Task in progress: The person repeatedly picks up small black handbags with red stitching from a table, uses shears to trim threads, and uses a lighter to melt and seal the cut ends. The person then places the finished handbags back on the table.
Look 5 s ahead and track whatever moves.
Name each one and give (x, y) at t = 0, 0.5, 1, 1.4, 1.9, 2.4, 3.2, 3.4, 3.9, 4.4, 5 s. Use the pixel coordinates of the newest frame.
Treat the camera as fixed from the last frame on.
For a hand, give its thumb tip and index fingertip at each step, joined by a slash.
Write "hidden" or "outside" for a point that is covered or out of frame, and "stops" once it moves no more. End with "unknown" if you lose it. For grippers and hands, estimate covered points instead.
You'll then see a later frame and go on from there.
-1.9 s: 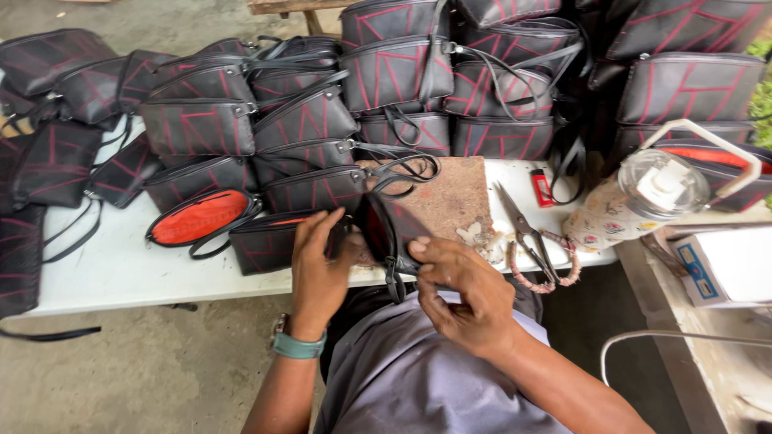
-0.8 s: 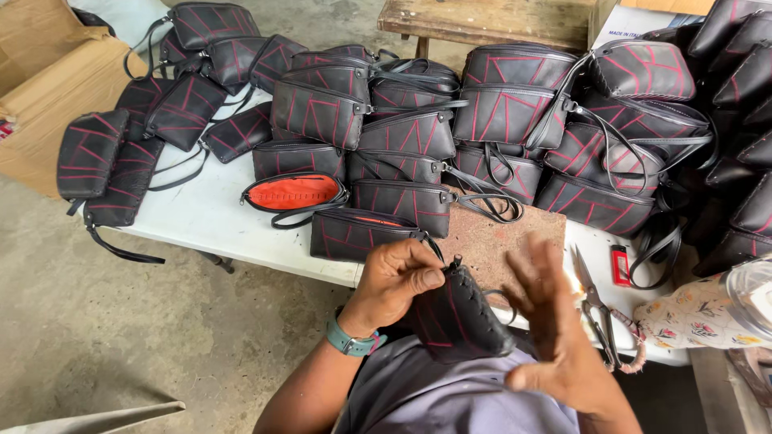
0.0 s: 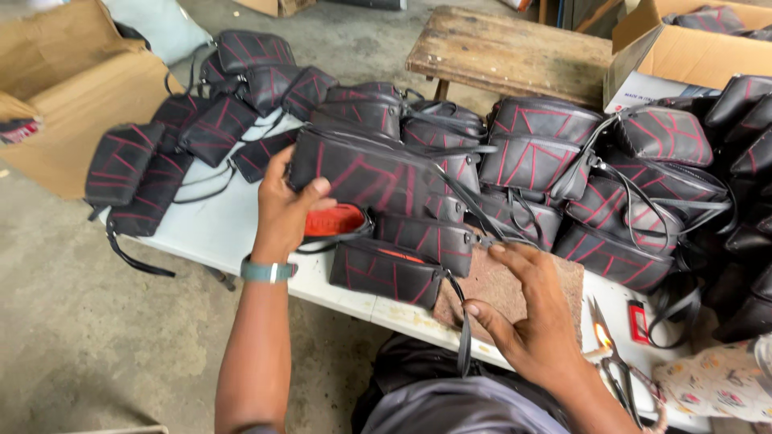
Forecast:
black red-stitched wristlet handbag: (261, 156) (261, 156) (276, 157) (254, 103) (500, 286) (654, 410) (560, 416) outside outside outside (533, 421)
metal shears with wrapped handles: (613, 359) (613, 359) (613, 359) (613, 359) (613, 359) (613, 359) (613, 359) (613, 359) (613, 359) (630, 364) (711, 423)
left hand: (323, 184)/(304, 152) (316, 173)/(294, 163) (266, 176)/(254, 172) (214, 138)/(215, 133) (375, 223)/(383, 188) (498, 345)/(516, 325) (507, 391)/(527, 372) (515, 416)/(522, 409) (532, 422)/(549, 386) (537, 423)/(549, 418) (504, 379)/(516, 377)
right hand: (469, 310)/(496, 253) (443, 319)/(452, 264) (429, 336)/(428, 292) (438, 335)/(436, 302) (539, 347)/(549, 322) (545, 385)/(553, 365) (491, 413)/(498, 405) outside/(490, 429) (502, 429)/(511, 425) (631, 407)/(653, 379) (670, 433)/(693, 393)

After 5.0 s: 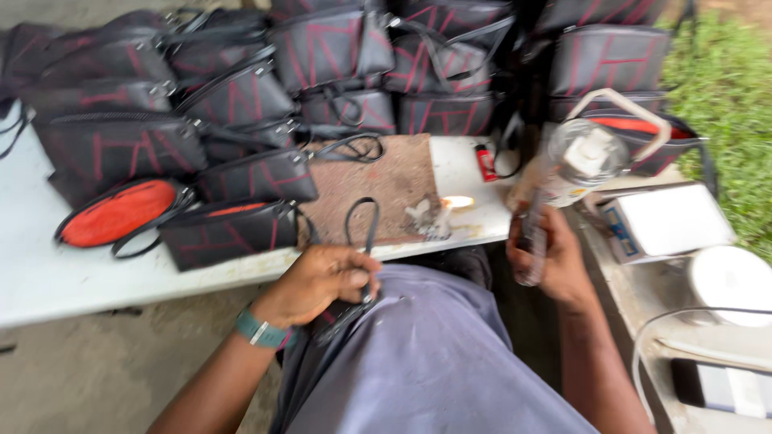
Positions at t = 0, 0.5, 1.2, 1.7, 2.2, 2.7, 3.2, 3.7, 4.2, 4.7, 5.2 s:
black red-stitched wristlet handbag: (334, 317) (329, 300) (332, 294) (331, 294) (339, 294) (342, 301) (343, 301) (343, 302) (347, 309) (348, 301) (335, 285)
metal shears with wrapped handles: (531, 229) (463, 312) (443, 312) (444, 313) (459, 308) (445, 307) (447, 308) (445, 307) (468, 320) (454, 322) (452, 307)
left hand: (363, 279)/(375, 272) (373, 267)/(391, 261) (389, 281)/(407, 279) (391, 290)/(408, 289) (358, 237)/(367, 222) (359, 241)/(369, 227) (369, 246)/(381, 235) (373, 248)/(384, 237) (387, 261)/(399, 249) (380, 249)/(394, 236) (363, 233)/(377, 219)
right hand: (508, 252)/(518, 210) (509, 307)/(462, 340) (480, 308)/(461, 344) (480, 314)/(464, 341) (516, 318)/(457, 338) (489, 311)/(444, 335) (490, 310)/(448, 335) (490, 318)/(451, 333) (474, 351)/(470, 339) (467, 349)/(451, 345) (493, 338)/(445, 330)

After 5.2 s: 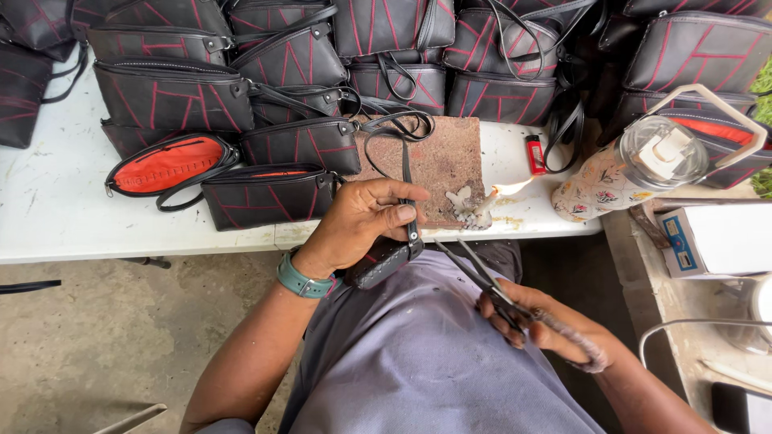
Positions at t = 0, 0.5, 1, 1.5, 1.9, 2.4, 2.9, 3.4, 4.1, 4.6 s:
black red-stitched wristlet handbag: (378, 263) (380, 270) (381, 271) (381, 273) (381, 274) (381, 273) (383, 272) (384, 276) (392, 274) (391, 276)
metal shears with wrapped handles: (507, 300) (499, 302) (495, 301) (504, 332) (506, 309) (506, 306) (510, 308) (559, 313) (518, 318) (513, 315)
left hand: (411, 213)/(426, 200) (419, 224)/(433, 210) (424, 225)/(438, 211) (426, 228)/(441, 217) (434, 243)/(453, 234) (438, 247)/(458, 236) (439, 246)/(458, 237) (438, 246)/(453, 238) (447, 245)/(464, 236) (449, 248)/(467, 240)
right hand: (547, 337)/(484, 322) (543, 309)/(490, 331) (532, 316)/(494, 329) (508, 367)/(498, 349) (561, 317)/(503, 343) (567, 311)/(510, 340) (530, 331)/(515, 339) (540, 334)/(556, 320) (563, 324)/(515, 357) (553, 325)/(512, 350)

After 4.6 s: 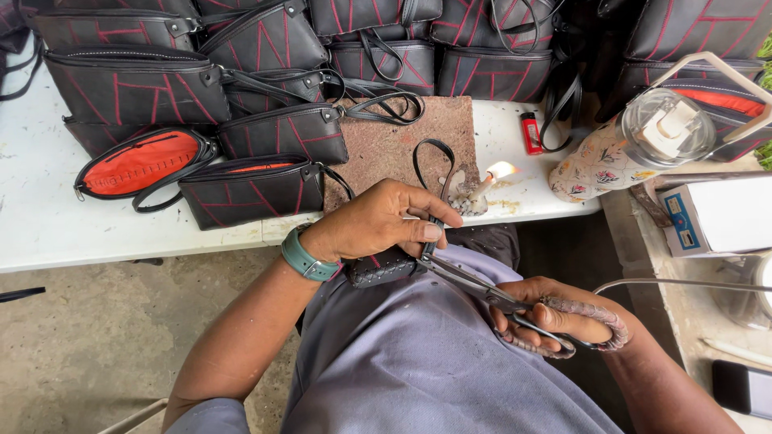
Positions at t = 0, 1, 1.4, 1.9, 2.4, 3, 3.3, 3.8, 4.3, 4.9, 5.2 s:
black red-stitched wristlet handbag: (379, 266) (380, 268) (361, 267) (378, 274) (389, 276) (410, 287) (447, 258) (468, 243) (459, 220) (411, 255) (422, 251)
metal shears with wrapped handles: (507, 303) (512, 317) (558, 272) (515, 191) (505, 165) stops
left hand: (438, 235)/(457, 224) (443, 237)/(460, 227) (408, 226)/(424, 217) (425, 245)/(442, 243) (437, 251)/(451, 250) (451, 303)/(468, 282) (441, 278)/(463, 245) (462, 252)/(488, 231) (470, 223)/(479, 188) (421, 240)/(416, 193) (431, 234)/(422, 189)
right hand: (548, 311)/(507, 335) (568, 331)/(509, 343) (532, 294)/(539, 278) (526, 216)/(535, 182) (513, 182)/(526, 157) (479, 301)/(479, 274) (502, 242)/(498, 231) (517, 265)/(522, 240) (519, 236)/(526, 229) (447, 215)/(454, 211) (453, 210)/(460, 209)

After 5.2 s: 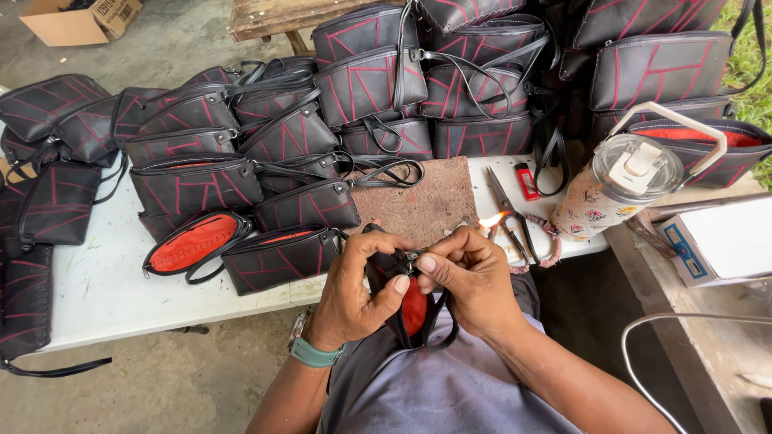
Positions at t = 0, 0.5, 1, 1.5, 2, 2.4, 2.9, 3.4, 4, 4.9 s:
black red-stitched wristlet handbag: (402, 295) (436, 316) (439, 308) (441, 310) (444, 314) (446, 317) (444, 316) (401, 271) (391, 279) (397, 331)
left hand: (405, 280)/(393, 244) (471, 318)/(466, 257) (469, 289)/(458, 245) (473, 279)/(452, 233) (472, 279)/(452, 234) (474, 282)/(453, 236) (476, 282)/(459, 232) (417, 286)/(437, 279) (400, 296)/(424, 283) (386, 249)/(380, 272)
right hand: (428, 259)/(435, 257) (494, 255)/(496, 254) (484, 245)/(489, 251) (482, 235)/(487, 243) (482, 235)/(487, 244) (483, 237)/(490, 247) (494, 234)/(500, 242) (479, 287)/(499, 267) (464, 300)/(497, 261) (412, 258)/(401, 247)

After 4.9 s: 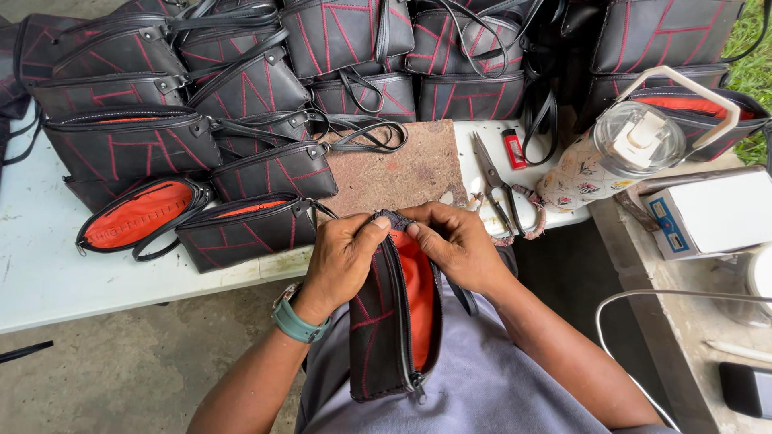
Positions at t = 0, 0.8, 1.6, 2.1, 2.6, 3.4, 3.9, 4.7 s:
black red-stitched wristlet handbag: (393, 307) (389, 275) (404, 306) (403, 313) (394, 290) (393, 250) (389, 242) (392, 243)
left hand: (383, 220)/(375, 244) (383, 260)/(349, 214) (387, 300)/(417, 280) (389, 309)/(375, 299) (381, 271)/(370, 250) (408, 316)/(423, 316) (405, 309)/(421, 308) (397, 299)/(421, 300)
right hand: (410, 229)/(397, 216) (381, 245)/(381, 232) (430, 283)/(416, 274) (421, 313)/(428, 299) (411, 263)/(430, 260) (452, 333)/(438, 276) (439, 308)/(437, 280) (459, 300)/(454, 276)

